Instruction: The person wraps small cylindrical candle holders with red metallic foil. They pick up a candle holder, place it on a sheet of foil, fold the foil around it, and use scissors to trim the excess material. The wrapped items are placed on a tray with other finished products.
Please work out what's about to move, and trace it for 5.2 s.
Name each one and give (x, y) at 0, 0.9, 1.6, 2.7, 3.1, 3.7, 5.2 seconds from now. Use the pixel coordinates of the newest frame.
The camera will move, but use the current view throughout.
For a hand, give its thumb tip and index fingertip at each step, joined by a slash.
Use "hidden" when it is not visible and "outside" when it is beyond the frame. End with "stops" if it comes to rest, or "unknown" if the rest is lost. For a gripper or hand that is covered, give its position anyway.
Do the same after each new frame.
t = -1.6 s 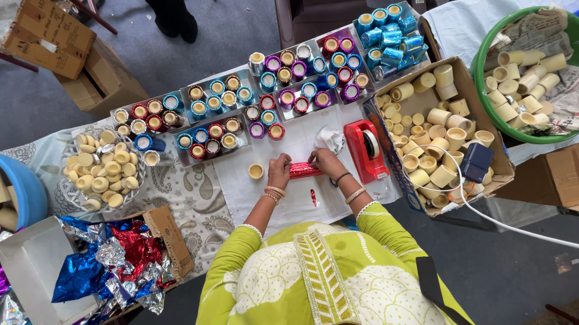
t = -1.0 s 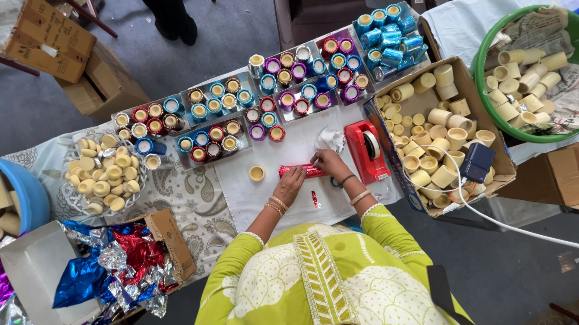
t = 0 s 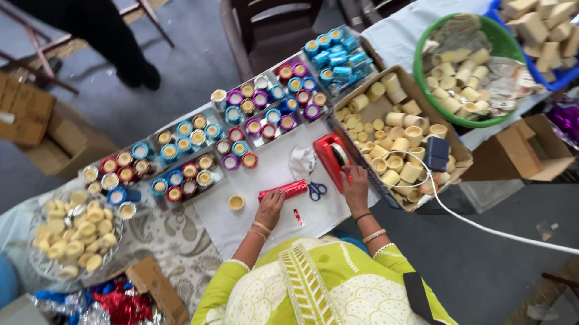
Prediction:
right hand: (341, 174)/(344, 167) (355, 177)/(359, 175) (360, 179)/(364, 180) (360, 190)/(359, 190) (318, 190)/(317, 189) (293, 184)/(294, 183) (299, 190)/(293, 185)

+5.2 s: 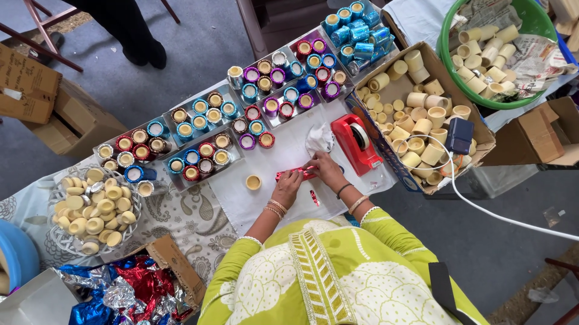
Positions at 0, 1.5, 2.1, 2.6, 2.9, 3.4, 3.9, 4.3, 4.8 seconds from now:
left hand: (294, 184)/(301, 172) (286, 179)/(282, 178) (285, 177)/(281, 176) (288, 177)/(274, 171) (289, 177)/(276, 165) (288, 180)/(275, 167) stops
right hand: (311, 171)/(305, 166) (310, 183)/(303, 171) (316, 181)/(312, 166) (387, 175)/(394, 170) (382, 175)/(384, 172) (383, 170)/(383, 169) (380, 163)/(381, 157) (373, 164)/(374, 161) (376, 167)/(380, 163)

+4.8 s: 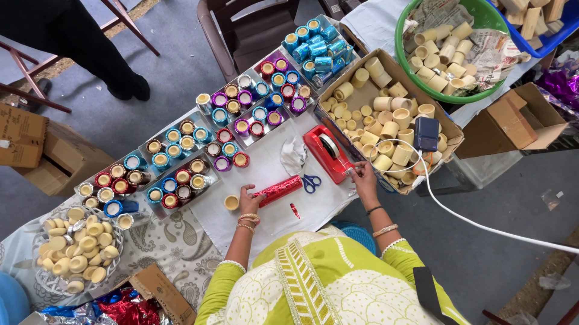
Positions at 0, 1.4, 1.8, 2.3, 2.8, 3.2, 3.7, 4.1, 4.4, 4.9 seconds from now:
red foil-wrapped cylindrical candle holder: (278, 190) (275, 191) (275, 191) (275, 191) (277, 189) (279, 188) (272, 184) (265, 189) (267, 187) (267, 185)
left hand: (266, 195)/(254, 186) (265, 197)/(254, 186) (265, 196)/(255, 186) (266, 196)/(256, 187) (259, 194)/(255, 191) (277, 200)/(272, 182) (278, 196)/(266, 181) (270, 196)/(261, 179) (267, 195)/(263, 180) (267, 188)/(262, 182)
right hand: (350, 170)/(354, 165) (263, 190)/(265, 188) (265, 192)/(266, 188) (266, 190)/(263, 187) (300, 179)/(298, 172) (300, 190)/(302, 180) (276, 196)/(277, 177) (269, 196)/(265, 180) (271, 195)/(265, 178) (272, 191)/(266, 177)

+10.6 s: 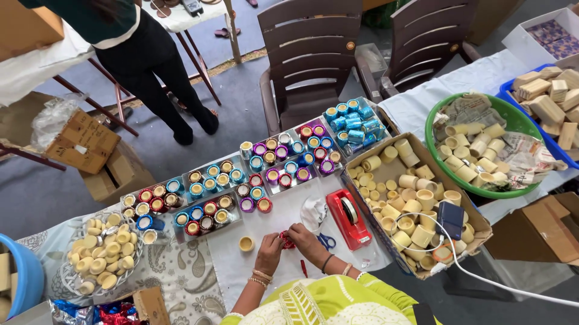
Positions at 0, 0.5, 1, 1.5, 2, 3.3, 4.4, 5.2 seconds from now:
left hand: (283, 243)/(282, 238) (282, 247)/(285, 237) (282, 249)/(286, 242) (277, 253)/(284, 240) (272, 248)/(279, 235) stops
right hand: (290, 239)/(287, 234) (292, 240)/(288, 235) (291, 245)/(286, 239) (293, 248)/(286, 235) (291, 251)/(283, 237) (366, 242)/(369, 235) (359, 237)/(361, 235) (364, 243)/(365, 242)

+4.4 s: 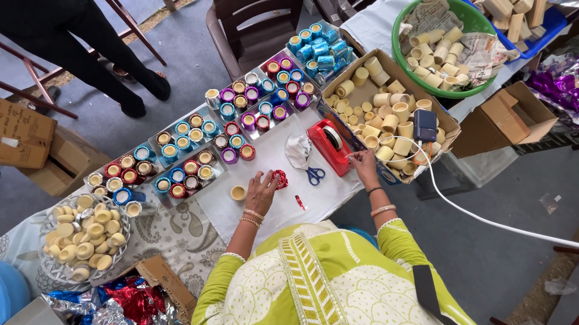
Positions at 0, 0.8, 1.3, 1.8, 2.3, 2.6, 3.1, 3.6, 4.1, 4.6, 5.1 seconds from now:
left hand: (270, 187)/(277, 175) (271, 188)/(277, 176) (273, 186)/(276, 176) (272, 187)/(276, 177) (273, 186)/(274, 179) (272, 186)/(275, 174) (276, 186)/(274, 172) (277, 179)/(271, 163) (261, 180)/(266, 173) (271, 185)/(265, 170) (278, 179)/(276, 175)
right hand: (350, 158)/(351, 155) (354, 164)/(354, 163) (326, 180)/(324, 180) (279, 174)/(279, 173) (279, 176)/(282, 166) (281, 176)/(286, 167) (286, 176)/(289, 170) (301, 177)/(299, 175) (281, 184)/(286, 157) (277, 184)/(275, 162) (289, 177)/(284, 165)

